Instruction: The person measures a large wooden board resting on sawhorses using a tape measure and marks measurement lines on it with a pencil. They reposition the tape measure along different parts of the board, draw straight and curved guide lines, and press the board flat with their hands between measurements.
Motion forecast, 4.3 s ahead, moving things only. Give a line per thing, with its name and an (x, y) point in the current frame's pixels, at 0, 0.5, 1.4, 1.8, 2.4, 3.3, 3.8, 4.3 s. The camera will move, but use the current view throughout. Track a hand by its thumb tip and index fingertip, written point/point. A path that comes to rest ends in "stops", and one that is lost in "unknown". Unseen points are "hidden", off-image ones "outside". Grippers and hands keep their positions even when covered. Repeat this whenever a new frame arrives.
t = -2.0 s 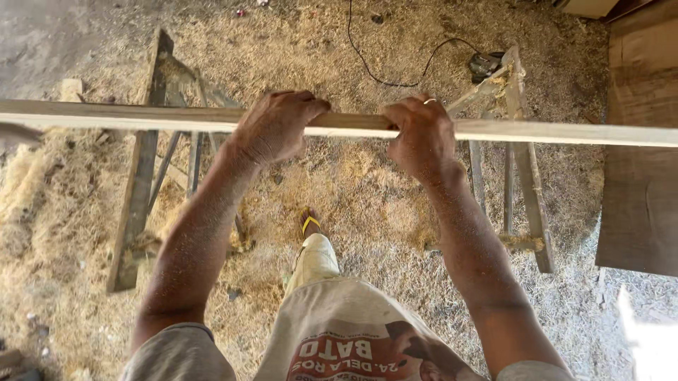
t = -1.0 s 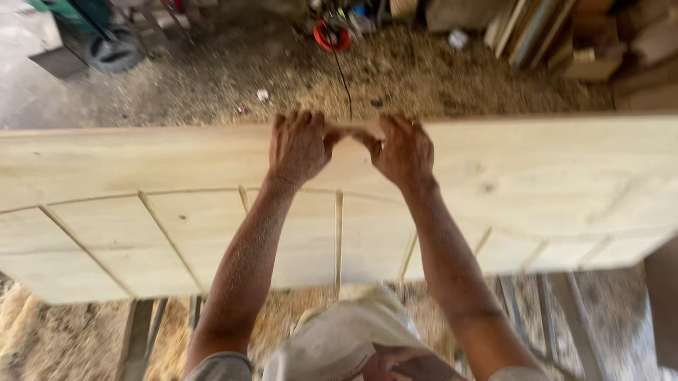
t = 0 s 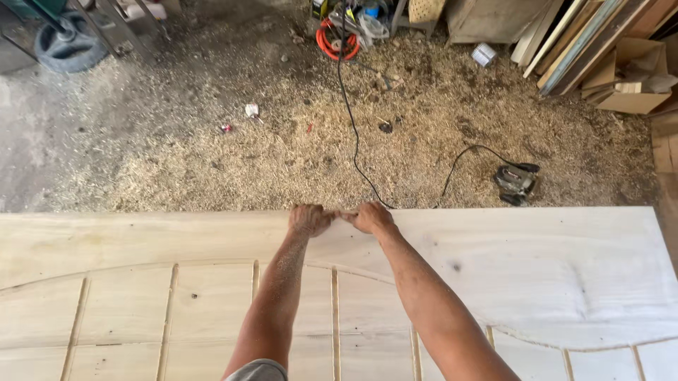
large grooved wooden board: (339, 296) (333, 328) (624, 364) stops
left hand: (341, 210)/(319, 224) (337, 250)/(317, 239) outside/(363, 355) outside outside outside outside outside
right hand: (336, 216)/(361, 217) (338, 257)/(356, 246) (378, 375)/(389, 357) outside outside outside outside outside

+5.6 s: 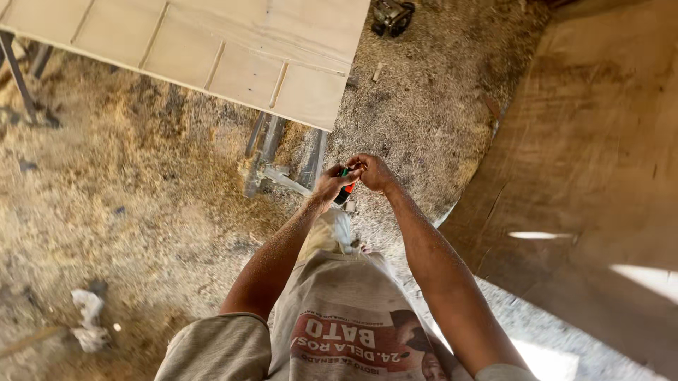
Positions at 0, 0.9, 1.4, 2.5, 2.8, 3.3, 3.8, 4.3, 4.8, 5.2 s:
black, teal and orange tape measure: (344, 185) (328, 119) (323, 116) (319, 120) (322, 123) (322, 129) (320, 130) (317, 126) stops
left hand: (361, 169)/(354, 173) (335, 102)/(323, 117) (326, 101)/(316, 117) (328, 107)/(314, 126) (328, 108)/(316, 126) (330, 112)/(320, 135) (326, 115)/(316, 137) (325, 113)/(313, 132) stops
right hand: (347, 170)/(343, 163) (342, 89)/(341, 78) (332, 76)/(336, 64) (333, 79)/(329, 55) (337, 79)/(334, 61) (335, 78)/(341, 64) (333, 78)/(340, 63) (329, 75)/(328, 58) (328, 72)/(326, 55) (328, 70)/(326, 52)

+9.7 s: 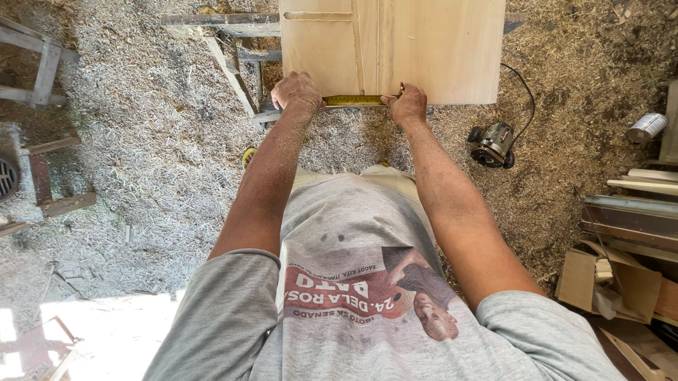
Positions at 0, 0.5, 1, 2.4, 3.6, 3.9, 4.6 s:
yellow pencil: (402, 89) (402, 91) (400, 78) (383, 97) (376, 96) stops
right hand: (380, 96)/(400, 93) (380, 98)/(401, 95) (379, 92)/(402, 75) (377, 94)/(378, 95) (371, 95)/(372, 96) stops

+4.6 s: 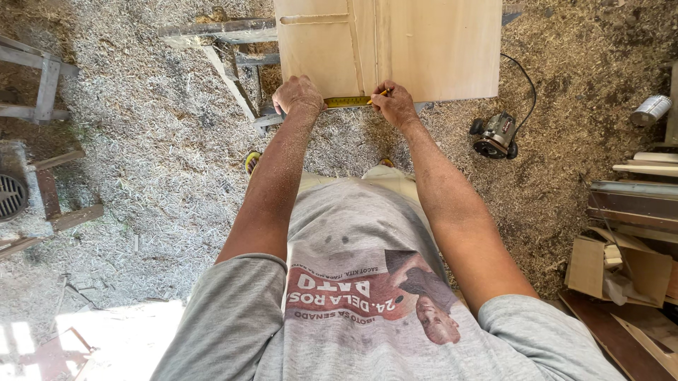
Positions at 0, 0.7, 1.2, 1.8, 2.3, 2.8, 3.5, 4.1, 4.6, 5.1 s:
large grooved wooden board: (389, 50) (389, 50) (389, 50) (389, 50) (389, 50) (389, 50) (389, 50) outside outside outside
black, teal and orange tape measure: (319, 103) (321, 103) (322, 104) (318, 103) (349, 124) (413, 134) (422, 81) (415, 88) (412, 84) (408, 80)
yellow pencil: (378, 96) (380, 95) (381, 96) (399, 81) (438, 92) hidden hidden hidden hidden hidden
left hand: (324, 110)/(302, 100) (325, 111)/(304, 100) (328, 111)/(305, 100) (332, 106)/(307, 95) (385, 114)/(359, 120) (443, 113)/(429, 118) (439, 84)/(415, 75) (433, 89)/(402, 80) (387, 115)/(343, 87) (383, 110)/(345, 78)
right hand: (372, 95)/(373, 95) (373, 92)/(375, 93) (375, 98)/(376, 95) (388, 68)/(383, 84) (439, 73)/(429, 78) (442, 74)/(434, 86) (435, 44)/(435, 46) (471, 40)/(506, 23) (472, 54)/(465, 56) (480, 51)/(480, 55)

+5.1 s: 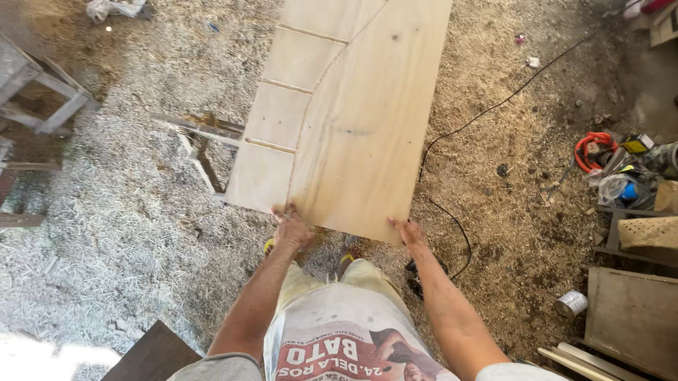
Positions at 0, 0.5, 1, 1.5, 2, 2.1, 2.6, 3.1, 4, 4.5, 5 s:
large grooved wooden board: (344, 106) (347, 99) (347, 99) (347, 99) (347, 99) (347, 99) (347, 99) (347, 99) (347, 99) (347, 99) (347, 15)
black, teal and orange tape measure: (331, 217) (329, 213) (465, 216) (415, 211) (263, 241) (231, 248) (122, 201) (84, 91) outside (399, 8) (418, 22)
left hand: (306, 232)/(286, 198) (341, 213)/(328, 204) (480, 197)/(480, 196) (418, 190)/(422, 197) (255, 220)/(267, 221) (221, 226)/(230, 225) (113, 179)/(130, 179) (93, 69)/(111, 77) outside/(282, 12) (397, 7)/(412, 12) (422, 31)/(418, 43)
right hand: (385, 216)/(393, 217) (389, 210)/(393, 213) (499, 186)/(489, 195) (446, 174)/(441, 186) (286, 196)/(286, 205) (267, 207)/(269, 210) (167, 138)/(165, 151) (153, 61)/(149, 67) (297, 28)/(300, 31) (418, 10)/(425, 36) (420, 18)/(434, 47)

